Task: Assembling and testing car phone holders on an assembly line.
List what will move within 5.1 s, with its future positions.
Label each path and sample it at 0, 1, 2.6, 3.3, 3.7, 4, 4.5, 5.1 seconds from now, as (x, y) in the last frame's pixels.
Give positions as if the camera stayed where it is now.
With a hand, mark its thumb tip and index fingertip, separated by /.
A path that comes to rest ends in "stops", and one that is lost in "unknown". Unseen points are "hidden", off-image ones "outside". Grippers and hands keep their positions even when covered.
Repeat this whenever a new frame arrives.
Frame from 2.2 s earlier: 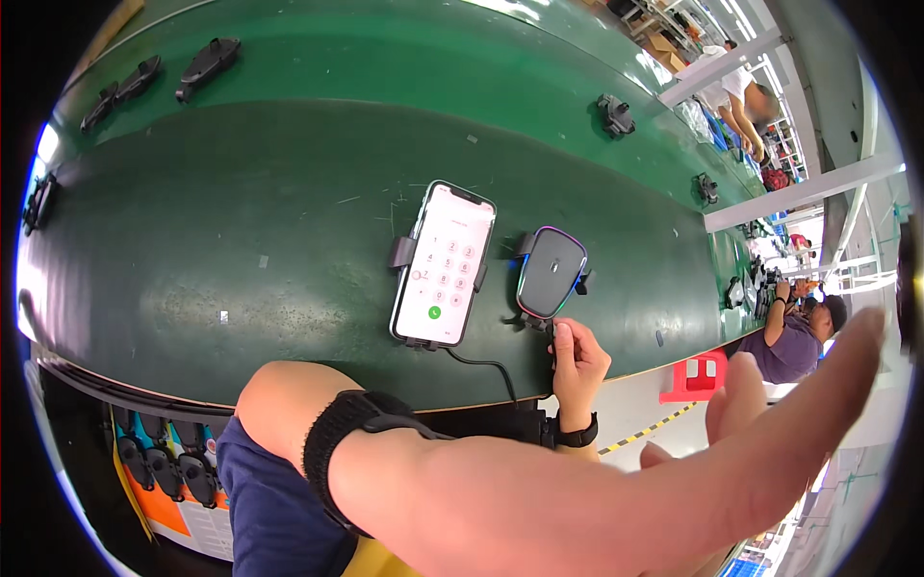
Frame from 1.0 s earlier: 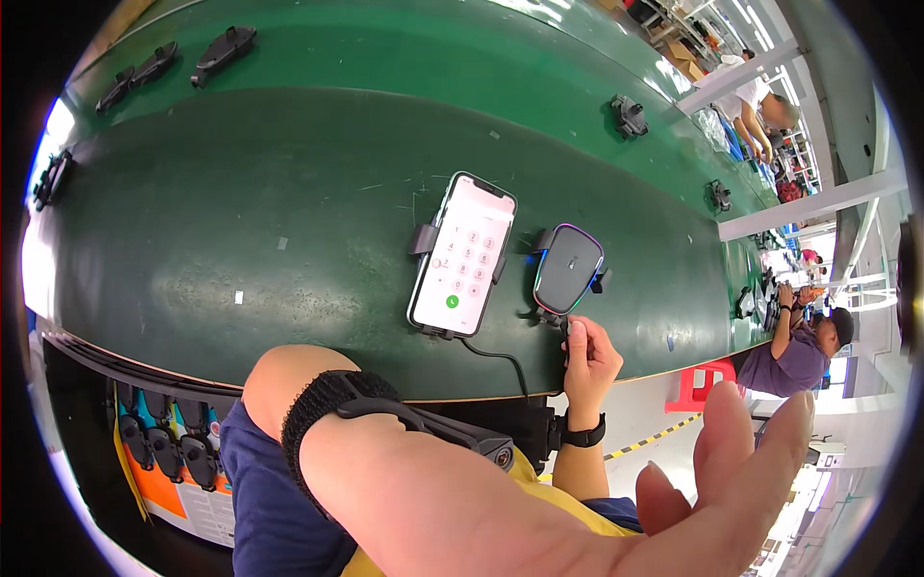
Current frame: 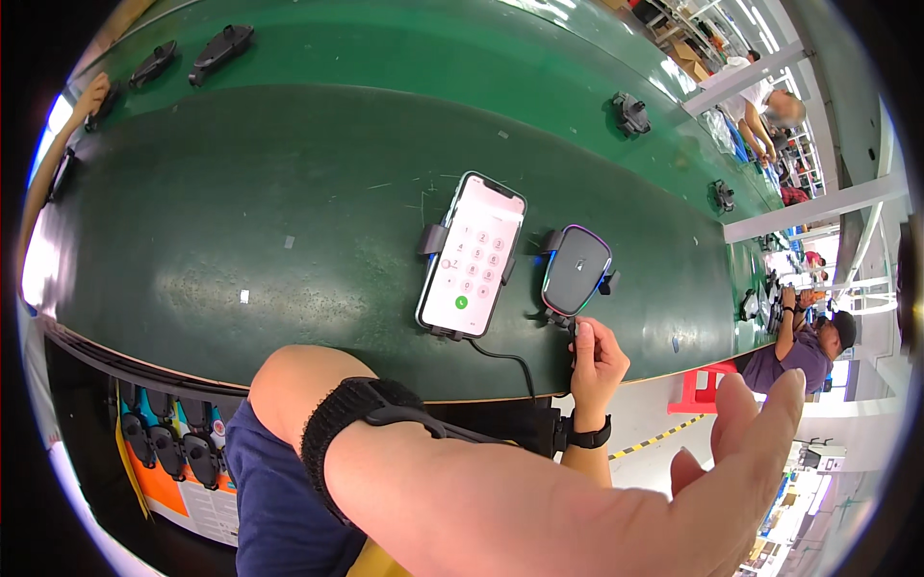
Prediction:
smartphone: (472, 255) (472, 255) (472, 255) (472, 255) (472, 255) (461, 257) (639, 199) (597, 279)
black car phone holder: (468, 264) (468, 264) (468, 264) (468, 264) (468, 264) (468, 264) (468, 264) (532, 259)
black charging cable: (573, 343) (576, 339) (588, 339) (574, 335) (571, 364) stops
left hand: (727, 499)/(717, 418) (756, 461)/(747, 393) (761, 464)/(749, 412) (689, 236)/(667, 200) (427, 204)/(411, 158) (430, 239)/(408, 208) (453, 265)/(425, 224) (490, 280)/(457, 260)
right hand: (587, 325)/(580, 322) (587, 326)/(583, 322) (601, 327)/(594, 323) (590, 326)/(586, 319) (609, 226)/(596, 217) (499, 193)/(493, 205) (672, 191)/(655, 190) (637, 234)/(618, 233)

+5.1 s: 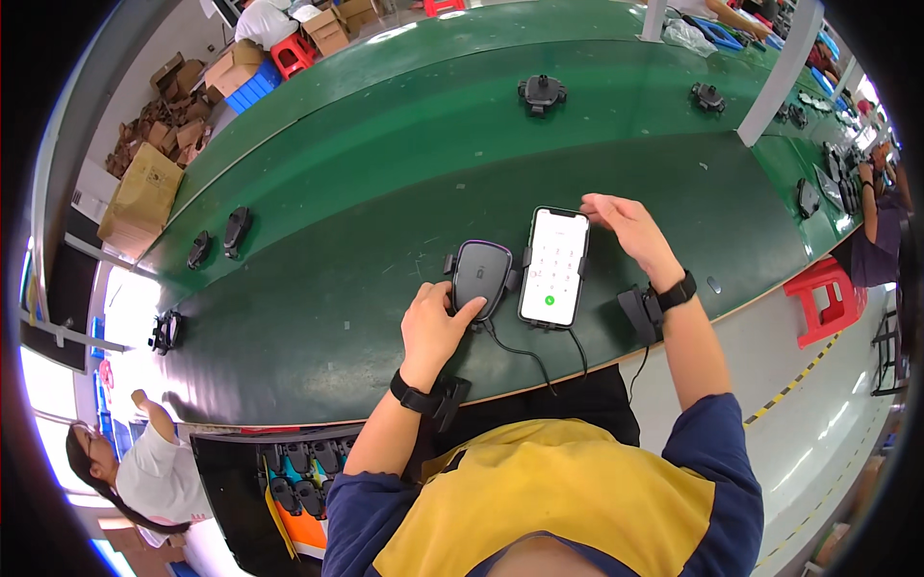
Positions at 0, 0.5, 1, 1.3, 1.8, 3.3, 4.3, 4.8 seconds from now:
black car phone holder: (479, 278) (459, 292) (456, 312) (369, 283) (459, 311) (347, 165) (332, 181) (332, 181)
black car phone holder: (541, 94) (541, 94) (541, 94) (541, 94) (541, 94) (541, 94) (446, 137) (473, 293)
black charging cable: (521, 352) (491, 351) (481, 361) (495, 362) (460, 386) (637, 284) (637, 289) (501, 338)
left hand: (477, 303)/(449, 298) (456, 317)/(456, 300) (466, 339)/(471, 316) (365, 303)/(381, 288) (451, 324)/(467, 313) (350, 171)/(330, 155) (441, 141)/(447, 137) (458, 308)/(479, 286)
right hand: (594, 203)/(582, 211) (506, 354)/(504, 341) (485, 363)/(486, 362) (496, 370)/(493, 370) (485, 381)/(471, 378) (644, 288)/(639, 283) (638, 298)/(632, 295) (510, 348)/(504, 352)

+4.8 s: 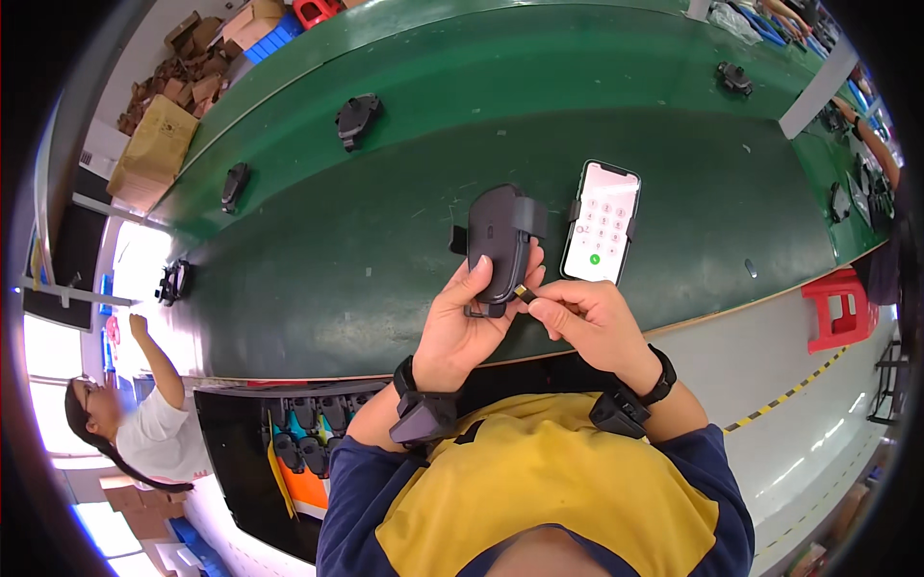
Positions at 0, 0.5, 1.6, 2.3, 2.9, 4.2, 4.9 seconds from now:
black car phone holder: (498, 242) (503, 247) (493, 250) (504, 251) (509, 249) (513, 240) (522, 231)
black charging cable: (525, 294) (534, 306) (541, 306) (551, 301) (549, 306) (546, 293) (558, 290)
left hand: (481, 256)/(506, 235) (487, 265)/(513, 239) (517, 278)/(525, 258) (525, 280)/(535, 259) (530, 274)/(545, 257) (502, 259)/(523, 262) (518, 263)/(530, 260)
right hand: (535, 306)/(527, 310) (541, 315)/(541, 316) (541, 307)/(553, 314) (549, 303)/(558, 315) (559, 309)/(571, 320) (549, 306)/(560, 315) (557, 304)/(566, 312)

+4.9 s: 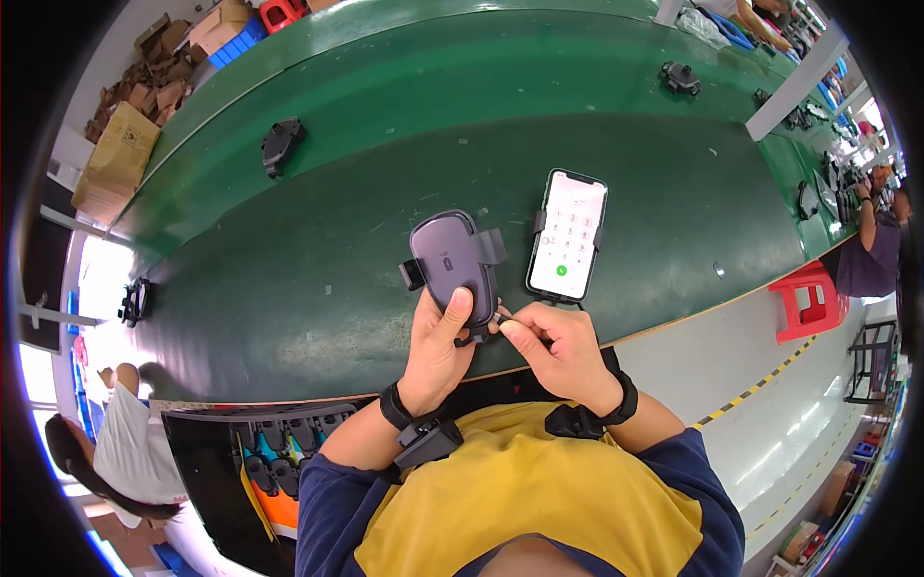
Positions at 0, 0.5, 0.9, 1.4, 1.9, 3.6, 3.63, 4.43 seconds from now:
smartphone: (567, 235) (567, 235) (567, 235) (567, 235) (565, 230) (526, 295) (530, 298) (540, 293)
black car phone holder: (453, 267) (462, 265) (471, 257) (423, 254) (475, 238) stops
black charging cable: (502, 320) (502, 318) (496, 316) (523, 333) stops
left hand: (461, 287)/(476, 281) (461, 297)/(465, 277) (463, 286)/(458, 266) (404, 280)/(383, 298) (548, 256)/(513, 197) (481, 269)/(552, 264) (484, 270)/(555, 266) (490, 258)/(562, 258)
right hand: (506, 327)/(517, 335) (503, 328)/(504, 336) (497, 320)/(492, 326) (645, 239)/(636, 239) (597, 179)/(588, 182) (575, 229)/(550, 229) (579, 229)/(555, 230) (588, 223)/(562, 226)

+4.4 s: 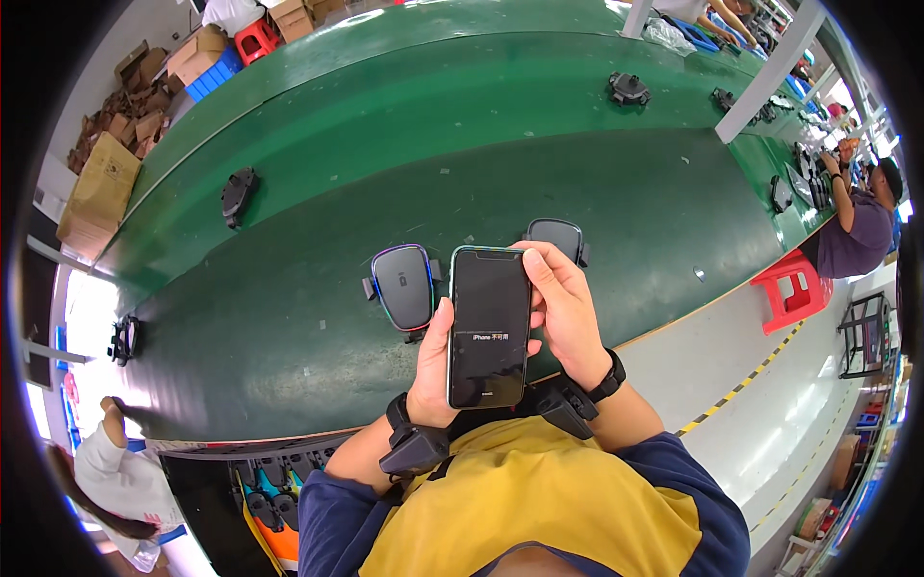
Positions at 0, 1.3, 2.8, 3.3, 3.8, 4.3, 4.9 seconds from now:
smartphone: (488, 327) (458, 299) (530, 278) (443, 190) (452, 254) (452, 258) (458, 253)
black car phone holder: (556, 242) (556, 242) (556, 242) (556, 242) (556, 242) (556, 242) (595, 236)
black charging cable: (601, 319) (601, 319) (601, 319) (601, 319) (601, 319) (601, 319) (613, 292)
left hand: (437, 296)/(512, 289) (395, 275)/(479, 247) (485, 298)/(514, 296) (465, 324)/(434, 340) (469, 325)/(439, 341) (465, 324)/(430, 343) (580, 279)/(564, 295)
right hand: (534, 253)/(508, 257) (496, 361)/(516, 244) (547, 200)/(536, 213) (456, 123)/(458, 140) (450, 191)/(448, 201) (455, 191)/(443, 186) (605, 281)/(609, 269)

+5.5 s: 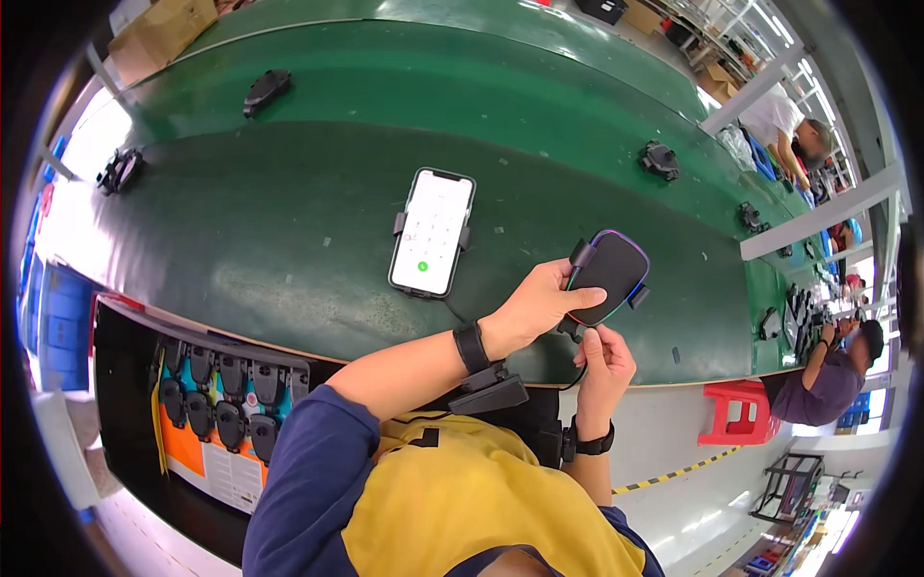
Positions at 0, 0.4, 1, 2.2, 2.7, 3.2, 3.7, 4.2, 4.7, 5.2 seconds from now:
black car phone holder: (606, 277) (592, 270) (587, 265) (584, 253) (591, 265) (584, 236) (399, 76) (375, 88) stops
black car phone holder: (658, 159) (658, 159) (658, 159) (658, 159) (658, 159) (658, 159) (658, 159) (658, 159) (658, 155) (644, 146)
black charging cable: (579, 374) (572, 317) (565, 314) (590, 326) (584, 322) (598, 315) (576, 316) (569, 311) (631, 335) (642, 337)
left hand: (603, 291)/(599, 287) (586, 278)/(589, 274) (577, 275)/(580, 271) (569, 259)/(572, 252) (577, 270)/(579, 264) (566, 241)/(567, 234) (385, 90)/(378, 83) (364, 102)/(355, 86) (643, 142)/(632, 128) (624, 148)/(619, 138)
right hand: (597, 330)/(589, 327) (568, 315)/(556, 323) (562, 312)/(552, 311) (585, 323)/(569, 320) (577, 323)/(559, 322) (588, 319)/(573, 315) (576, 311)/(564, 309) (568, 311)/(555, 311) (622, 337)/(614, 332) (627, 342)/(630, 335)

